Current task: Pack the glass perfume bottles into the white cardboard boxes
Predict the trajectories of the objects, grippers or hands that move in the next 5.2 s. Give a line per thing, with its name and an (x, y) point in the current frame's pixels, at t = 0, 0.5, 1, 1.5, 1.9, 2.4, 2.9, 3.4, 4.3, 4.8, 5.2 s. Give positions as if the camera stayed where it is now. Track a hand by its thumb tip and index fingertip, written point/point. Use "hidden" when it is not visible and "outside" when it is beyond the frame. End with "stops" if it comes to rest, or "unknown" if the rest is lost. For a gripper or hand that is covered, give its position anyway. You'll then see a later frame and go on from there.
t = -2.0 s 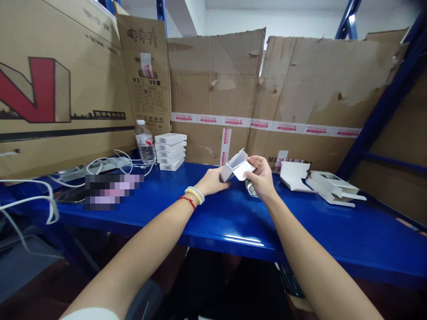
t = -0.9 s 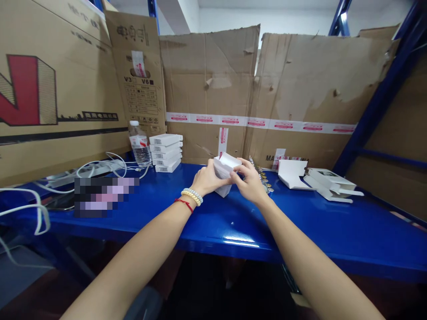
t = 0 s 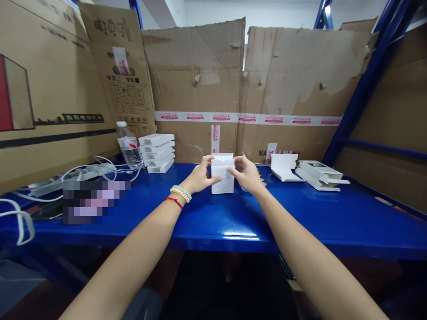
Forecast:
small white cardboard box: (223, 175) (224, 175) (223, 176) (223, 177) (222, 173) (229, 158) (182, 165) (178, 164) stops
left hand: (221, 179)/(214, 160) (220, 177)/(218, 162) (214, 161)/(212, 165) (216, 166)/(213, 164) (219, 172)/(211, 159) (227, 182)/(211, 155) (190, 169)/(176, 164) (193, 175)/(184, 168) (208, 178)/(204, 168) stops
right hand: (229, 168)/(231, 163) (230, 169)/(232, 162) (229, 168)/(230, 165) (230, 166)/(230, 162) (227, 175)/(232, 155) (232, 161)/(243, 154) (231, 161)/(240, 153) (227, 167)/(233, 156) (282, 178)/(285, 177) (285, 177)/(285, 177) (296, 166)/(292, 168)

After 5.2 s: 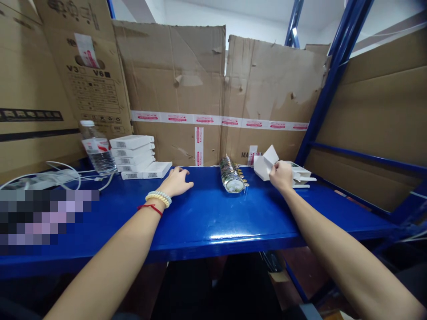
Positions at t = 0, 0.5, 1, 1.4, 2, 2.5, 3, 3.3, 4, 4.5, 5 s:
white folding cardboard insert: (266, 164) (198, 161) (188, 179) (181, 191) (186, 193) stops
white box with green picture: (299, 172) (299, 172) (299, 172) (293, 173) (230, 152) (208, 173) (201, 177) (205, 177) (209, 175) (189, 148) (201, 155)
left hand: (192, 182)/(189, 175) (163, 148)/(184, 155) unknown
right hand: (275, 168)/(271, 169) (212, 179)/(211, 186) (269, 179)/(267, 174) (289, 172)/(309, 169) (241, 166)/(247, 140) (243, 170)/(242, 160) (240, 186)/(242, 182) (239, 188)/(243, 184) (220, 173)/(221, 169) (207, 164)/(206, 162) (213, 172)/(211, 155)

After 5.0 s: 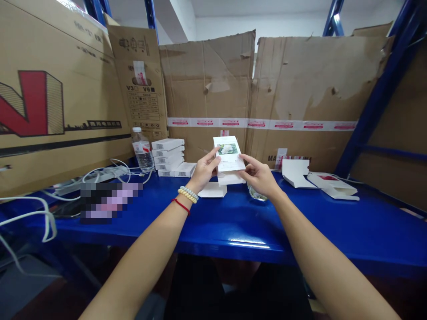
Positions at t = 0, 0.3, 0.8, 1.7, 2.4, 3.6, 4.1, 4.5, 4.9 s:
white folding cardboard insert: (213, 189) (213, 189) (213, 189) (213, 189) (213, 189) (213, 189) (219, 189) (233, 182) (228, 189)
white box with green picture: (229, 156) (230, 155) (229, 155) (229, 153) (232, 157) (192, 152) (186, 155) (190, 167) (189, 165)
left hand: (221, 158)/(218, 146) (226, 176)/(222, 150) (224, 171)/(218, 148) (232, 184)/(221, 150) (231, 180)/(222, 158) (196, 160)/(185, 152) (187, 164)/(182, 156) (187, 175)/(186, 168) (189, 171)/(179, 159)
right hand: (239, 172)/(238, 156) (240, 172)/(238, 157) (241, 169)/(238, 156) (241, 164)/(240, 152) (238, 171)/(241, 149) (217, 204)/(213, 184) (235, 175)/(239, 181) (254, 168)/(253, 171) (248, 173)/(246, 175)

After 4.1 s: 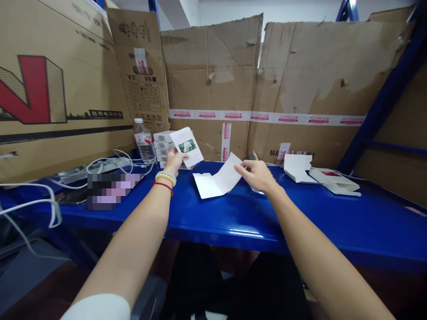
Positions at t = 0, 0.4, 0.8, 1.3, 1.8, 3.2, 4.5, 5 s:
white folding cardboard insert: (219, 180) (233, 173) (227, 180) (231, 173) (236, 164) (228, 166) (230, 163) (229, 162)
white box with green picture: (187, 147) (191, 159) (190, 157) stops
left hand: (188, 156)/(183, 148) (188, 168)/(186, 161) (189, 164)/(180, 152) (216, 162)/(219, 161) (215, 169)/(221, 154) (224, 172)/(224, 163) (220, 155)/(205, 138) (225, 162)/(226, 156)
right hand: (236, 168)/(239, 174) (255, 161)/(254, 165) (248, 166)/(247, 168) (256, 161)/(249, 157) (261, 160)/(254, 153) (240, 169)/(250, 177) (234, 170)/(233, 167) (235, 163)/(237, 165)

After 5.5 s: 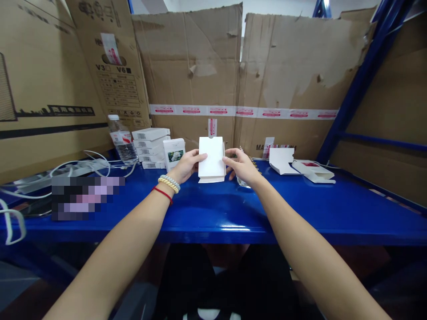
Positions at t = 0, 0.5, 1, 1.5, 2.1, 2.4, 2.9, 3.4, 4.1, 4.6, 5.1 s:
white folding cardboard insert: (212, 159) (214, 156) (213, 156) (214, 156) (212, 151) (218, 152) (230, 153) (236, 152) (219, 158) (239, 159) (247, 144)
white box with green picture: (175, 154) (175, 154) (175, 154) (175, 154) (175, 154) (175, 154) (175, 155) (185, 160) (197, 150) (203, 149) (214, 152)
left hand: (208, 155)/(208, 153) (206, 153)/(210, 153) (208, 152)/(208, 152) (208, 154)/(208, 149) (213, 156)/(203, 146) (224, 170)/(209, 157) (181, 150)/(154, 144) (195, 162)/(176, 150) (199, 164)/(187, 146) (208, 161)/(189, 140) (216, 169)/(204, 146)
right hand: (220, 159)/(224, 152) (222, 157)/(227, 151) (223, 156)/(225, 150) (224, 157)/(226, 150) (222, 162)/(221, 148) (214, 174)/(224, 141) (223, 167)/(228, 144) (245, 160)/(226, 144) (218, 177)/(222, 144) (218, 175)/(230, 146) (239, 149)/(238, 144)

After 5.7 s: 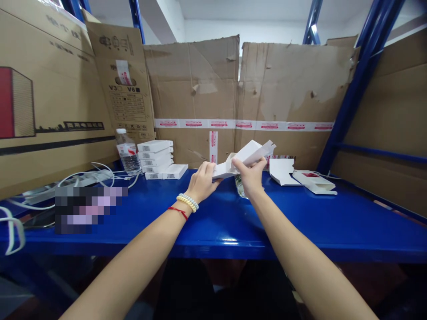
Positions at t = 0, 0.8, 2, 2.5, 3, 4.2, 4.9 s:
white folding cardboard insert: (251, 155) (244, 162) hidden hidden hidden hidden hidden
white box with green picture: (223, 168) (219, 169) (219, 164) (216, 174) (217, 176) (212, 180) (210, 176)
left hand: (220, 178)/(216, 167) (219, 177)/(217, 164) (219, 177)/(214, 174) (219, 183)/(217, 181) (220, 188)/(219, 183) (215, 182)/(214, 168) (212, 179)/(207, 172)
right hand: (233, 159)/(255, 155) (220, 174)/(232, 157) (225, 167)/(233, 157) (227, 170)/(224, 169) (227, 172)/(224, 171) (229, 174)/(222, 162) (265, 156)/(262, 153)

